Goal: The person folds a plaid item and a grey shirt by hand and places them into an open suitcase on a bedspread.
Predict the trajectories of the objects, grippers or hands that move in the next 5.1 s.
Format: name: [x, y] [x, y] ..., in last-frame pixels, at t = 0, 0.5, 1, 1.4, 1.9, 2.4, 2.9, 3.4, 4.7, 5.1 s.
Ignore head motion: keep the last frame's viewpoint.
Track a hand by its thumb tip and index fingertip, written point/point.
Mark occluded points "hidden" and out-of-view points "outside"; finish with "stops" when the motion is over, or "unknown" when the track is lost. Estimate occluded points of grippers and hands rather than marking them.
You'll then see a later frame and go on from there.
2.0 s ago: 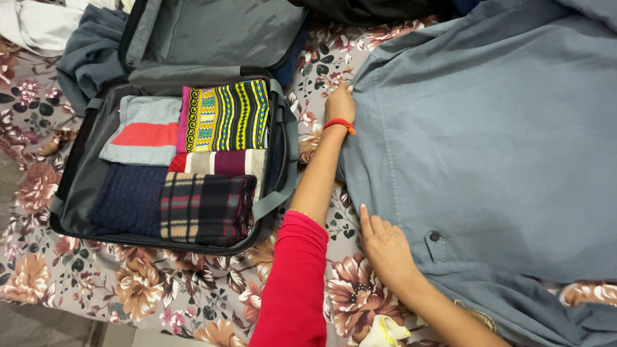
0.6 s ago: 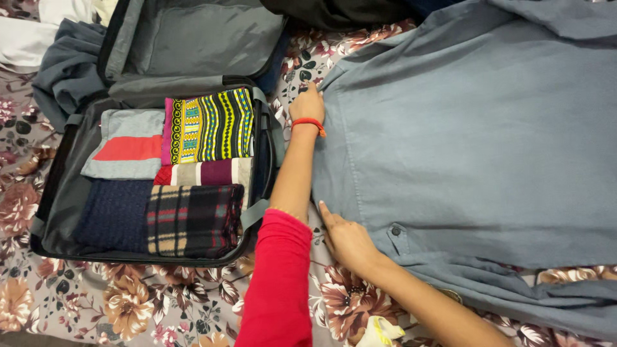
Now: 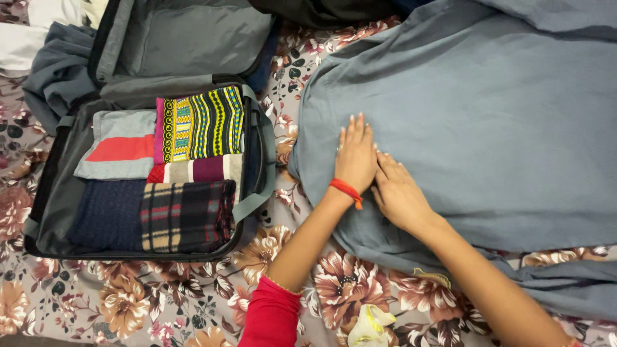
grey long-sleeved shirt: [463, 145] [463, 145] [463, 145] [490, 156] [492, 156] [486, 152] [477, 152] [482, 157] stops
left hand: [373, 146]/[366, 124] [375, 163]/[359, 132] [394, 233]/[389, 199] [389, 287]/[403, 257] [381, 282]/[405, 269] [371, 280]/[395, 262] [365, 279]/[388, 263] [419, 231]/[419, 209] [544, 219]/[528, 165] [545, 216]/[528, 163]
right hand: [375, 188]/[376, 159] [449, 176]/[467, 141] [466, 228]/[462, 199] [481, 271]/[482, 254] [484, 282]/[468, 250] [508, 271]/[478, 245] [498, 270]/[480, 257] [449, 240]/[431, 217] [614, 177]/outside outside

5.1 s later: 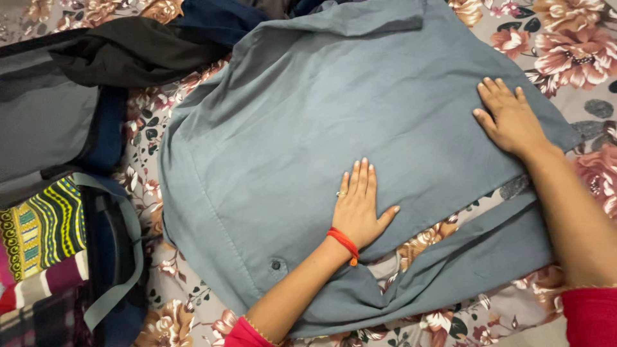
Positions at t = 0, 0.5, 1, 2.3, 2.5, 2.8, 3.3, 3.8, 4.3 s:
grey long-sleeved shirt: [362, 159] [362, 159] [362, 159] [339, 151] [339, 151] [341, 150] [342, 147] [340, 144] [338, 142]
left hand: [397, 209]/[369, 166] [358, 183]/[327, 152] [325, 168]/[300, 141] [206, 95]/[195, 83] [193, 86]/[176, 65] [182, 68]/[181, 64] [199, 76]/[179, 59] [233, 78]/[209, 65] [228, 81]/[209, 59]
right hand: [476, 114]/[481, 86] [376, 164]/[367, 134] [331, 168]/[317, 140] [268, 51]/[264, 9] [266, 35]/[268, 24] [297, 62]/[299, 57] [298, 96]/[296, 88] [301, 41]/[302, 32] [297, 31]/[300, 28]

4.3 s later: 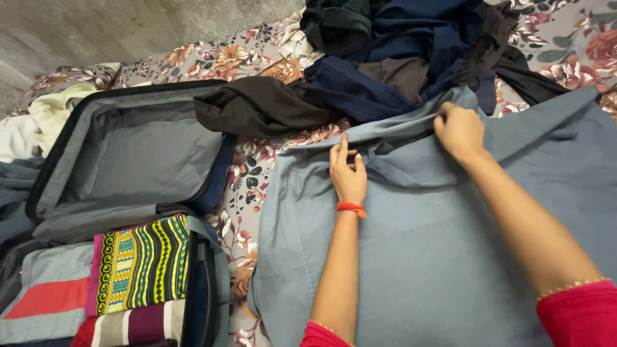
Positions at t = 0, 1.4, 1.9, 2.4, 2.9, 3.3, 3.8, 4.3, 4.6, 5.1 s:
grey long-sleeved shirt: [443, 236] [473, 274] [450, 301] [430, 308] [438, 317] [439, 308] [437, 300] [430, 301] [434, 302] [440, 304]
left hand: [357, 158]/[345, 134] [309, 211]/[321, 215] [337, 325]/[295, 288] outside/[323, 308] [298, 292]/[285, 276] [286, 261]/[269, 242] [301, 279]/[296, 257] [275, 259]/[262, 256] [275, 227]/[259, 222] [271, 231]/[260, 219]
right hand: [438, 120]/[441, 117] [440, 194]/[433, 195] [427, 206]/[423, 209] [418, 204]/[413, 205] [403, 273]/[400, 254] [420, 261]/[409, 256] [440, 185]/[440, 187] [456, 204]/[449, 205] [460, 202]/[451, 202] [462, 212]/[463, 211]

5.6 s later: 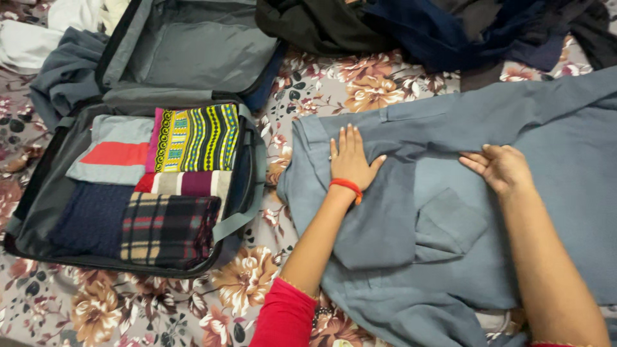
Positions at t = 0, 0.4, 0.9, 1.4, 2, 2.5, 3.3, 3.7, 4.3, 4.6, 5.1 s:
grey long-sleeved shirt: [453, 207] [461, 199] [484, 200] [489, 193] [488, 196] [480, 187] stops
left hand: [385, 157]/[353, 127] [407, 142]/[398, 114] [498, 139]/[472, 108] [491, 140]/[470, 108] [498, 127]/[483, 112] [466, 126]/[450, 99] [489, 128]/[465, 98] [509, 142]/[483, 105] [505, 144]/[477, 111] [470, 165]/[455, 130] [361, 228]/[353, 199]
right hand: [486, 146]/[492, 147] [506, 133]/[494, 129] [565, 98]/[555, 95] outside outside [472, 110]/[476, 80] [552, 70]/[575, 44] [536, 86]/[553, 58] [534, 95]/[559, 72] [465, 130]/[480, 106] [419, 188]/[428, 162]

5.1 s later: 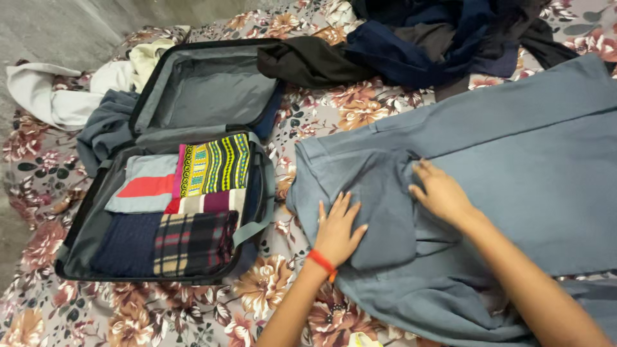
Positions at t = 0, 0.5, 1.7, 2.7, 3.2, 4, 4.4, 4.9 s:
grey long-sleeved shirt: [463, 198] [457, 200] [436, 204] [457, 197] [457, 197] [457, 197] [458, 199] [461, 206]
left hand: [365, 226]/[356, 201] [351, 237]/[339, 210] [304, 148]/[302, 138] [360, 151]/[334, 134] [359, 150]/[335, 136] [361, 233]/[363, 209] [348, 249]/[360, 219] [357, 240]/[358, 220]
right hand: [414, 189]/[420, 165] [414, 225]/[396, 206] [346, 231]/[333, 203] [364, 152]/[374, 124] [424, 123]/[434, 103] [425, 242]/[425, 214] [437, 260]/[435, 247] [458, 192]/[456, 182]

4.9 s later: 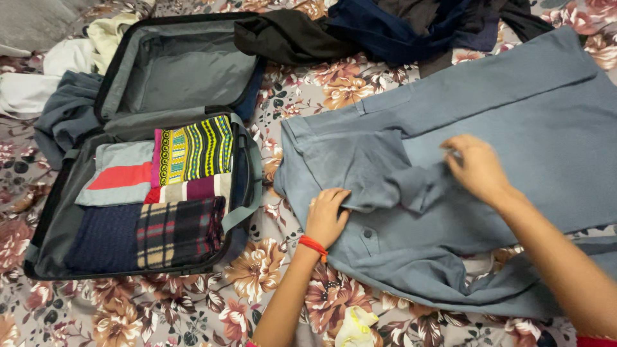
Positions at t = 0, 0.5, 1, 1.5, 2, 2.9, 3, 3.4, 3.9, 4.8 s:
grey long-sleeved shirt: [445, 173] [448, 173] [450, 173] [452, 172] [441, 175] [426, 173] [422, 171] [416, 175] [413, 177] [421, 176]
left hand: [347, 212]/[348, 192] [344, 209]/[346, 192] [343, 208]/[349, 190] [341, 207]/[350, 191] [331, 115]/[336, 121] [316, 119]/[310, 121] [312, 115]/[308, 120] [298, 104]/[303, 115] [304, 111]/[300, 114] [395, 125]/[365, 95]
right hand: [446, 156]/[444, 146] [435, 192]/[430, 179] [479, 146]/[477, 133] [458, 201]/[454, 191] [465, 108]/[454, 102] [412, 86]/[415, 76] [390, 93]/[389, 87] [388, 101]/[392, 99] [394, 82]/[400, 81] [398, 79]/[404, 76]

